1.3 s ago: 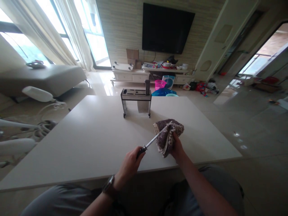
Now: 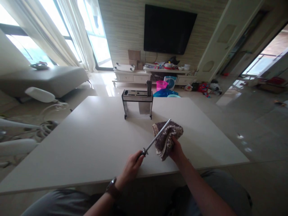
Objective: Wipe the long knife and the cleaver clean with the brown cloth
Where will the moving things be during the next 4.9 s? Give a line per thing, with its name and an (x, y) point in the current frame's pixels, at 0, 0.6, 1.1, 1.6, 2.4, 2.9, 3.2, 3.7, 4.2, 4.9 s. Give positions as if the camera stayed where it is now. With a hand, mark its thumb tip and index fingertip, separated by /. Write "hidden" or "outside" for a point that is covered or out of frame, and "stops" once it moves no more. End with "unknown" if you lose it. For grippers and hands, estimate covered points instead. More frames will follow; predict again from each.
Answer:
steel honing rod with black handle: (154, 140) (154, 142) (155, 148) (153, 138) (154, 148) (154, 143) (154, 144) (154, 148) (151, 140) (156, 142)
brown patterned cloth: (167, 137) (153, 142) (179, 129) (151, 146) (171, 133) (164, 138) (153, 146) (169, 134) (169, 136) (160, 141)
left hand: (144, 156)/(145, 160) (145, 155)/(145, 161) (146, 157)/(146, 164) (144, 153)/(143, 161) (147, 157)/(145, 164) (147, 157)/(145, 158) (147, 158)/(149, 150) (148, 158)/(147, 160) (145, 156)/(143, 156) (147, 157)/(148, 156)
right hand: (170, 135)/(166, 135) (152, 144)/(155, 137) (179, 127)/(177, 124) (150, 150)/(152, 142) (170, 133)/(171, 128) (164, 141)/(163, 135) (150, 150)/(153, 142) (168, 135)/(169, 130) (168, 138)/(168, 134) (158, 142)/(160, 137)

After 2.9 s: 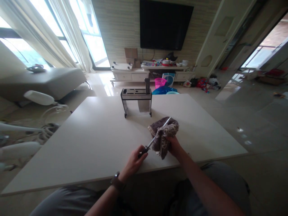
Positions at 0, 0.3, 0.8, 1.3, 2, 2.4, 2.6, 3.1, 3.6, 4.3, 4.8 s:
steel honing rod with black handle: (154, 139) (155, 141) (155, 144) (151, 136) (157, 139) (156, 125) (150, 114) (154, 120) (145, 117) (152, 126) (153, 127)
brown patterned cloth: (164, 134) (153, 142) (169, 130) (169, 132) (160, 137) (185, 111) (185, 105) (151, 119) (180, 102) (151, 128) (172, 110)
left hand: (148, 153)/(147, 154) (149, 154)/(150, 147) (149, 154)/(148, 156) (146, 152)/(144, 152) (149, 153)/(149, 152) (143, 136)/(143, 135) (140, 127)/(139, 131) (145, 127)/(144, 138) (134, 125)/(130, 133) (144, 135)/(143, 142) (146, 134)/(142, 143)
right hand: (163, 137)/(163, 132) (151, 146)/(154, 139) (167, 131)/(169, 126) (167, 134)/(168, 130) (158, 138)/(160, 134) (184, 108)/(182, 105) (186, 101)/(180, 98) (150, 119)/(151, 114) (178, 100)/(175, 99) (148, 129)/(150, 122) (170, 107)/(170, 104)

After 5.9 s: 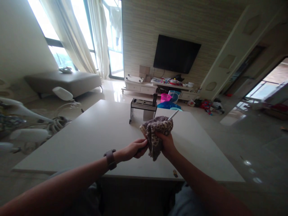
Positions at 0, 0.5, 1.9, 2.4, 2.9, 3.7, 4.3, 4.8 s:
steel honing rod with black handle: (158, 132) (157, 136) (155, 136) (151, 126) (157, 129) (157, 136) (156, 129) (157, 133)
brown patterned cloth: (156, 133) (187, 119) (175, 124) (178, 124) (155, 133) (156, 132) (157, 131) (156, 133)
left hand: (149, 141)/(144, 147) (148, 142)/(144, 148) (150, 142)/(147, 149) (146, 138)/(143, 142) (152, 145)/(152, 139) (149, 143)/(147, 149) (149, 141)/(148, 145) (149, 141)/(145, 151)
right hand: (155, 132)/(157, 128) (186, 117)/(184, 115) (173, 121)/(175, 119) (180, 119)/(175, 117) (152, 137)/(154, 131) unknown

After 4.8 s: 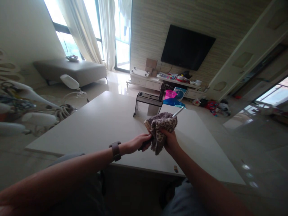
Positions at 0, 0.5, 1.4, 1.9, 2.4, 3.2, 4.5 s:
brown patterned cloth: (161, 128) (189, 118) (163, 127) (165, 127) (167, 126) (191, 119) hidden
right hand: (160, 128)/(162, 124) (191, 114)/(186, 112) (161, 127)/(163, 124) unknown

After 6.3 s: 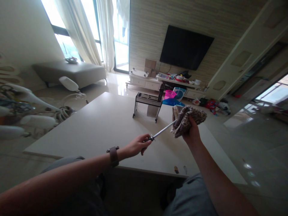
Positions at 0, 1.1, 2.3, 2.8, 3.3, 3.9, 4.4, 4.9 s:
steel honing rod with black handle: (160, 132) (161, 132) (160, 129) (160, 133) (155, 126) (158, 129) (159, 134) (158, 131)
brown patterned cloth: hidden (193, 118) (162, 128) (169, 125) (176, 123) (157, 130) (176, 122) (181, 122)
left hand: (154, 141)/(151, 143) (153, 142)/(151, 142) (154, 137)/(151, 142) (155, 142)/(152, 143) (151, 135)/(151, 140) (153, 139)/(151, 143) (154, 141)/(152, 146) (152, 139)/(151, 144)

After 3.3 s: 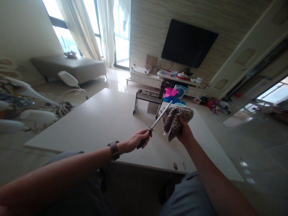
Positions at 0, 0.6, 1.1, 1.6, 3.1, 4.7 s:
steel honing rod with black handle: (156, 122) (158, 126) (159, 131) stops
brown patterned cloth: (177, 120) (157, 127) (177, 120) (182, 119) (182, 118) hidden
left hand: (152, 132)/(151, 137) (153, 135)/(151, 140) (154, 137)/(152, 143) (152, 135)/(151, 140) stops
right hand: (178, 116)/(174, 114) (156, 128)/(158, 124) (176, 116)/(177, 114) (180, 115)/(178, 114) (185, 113)/(180, 112) unknown

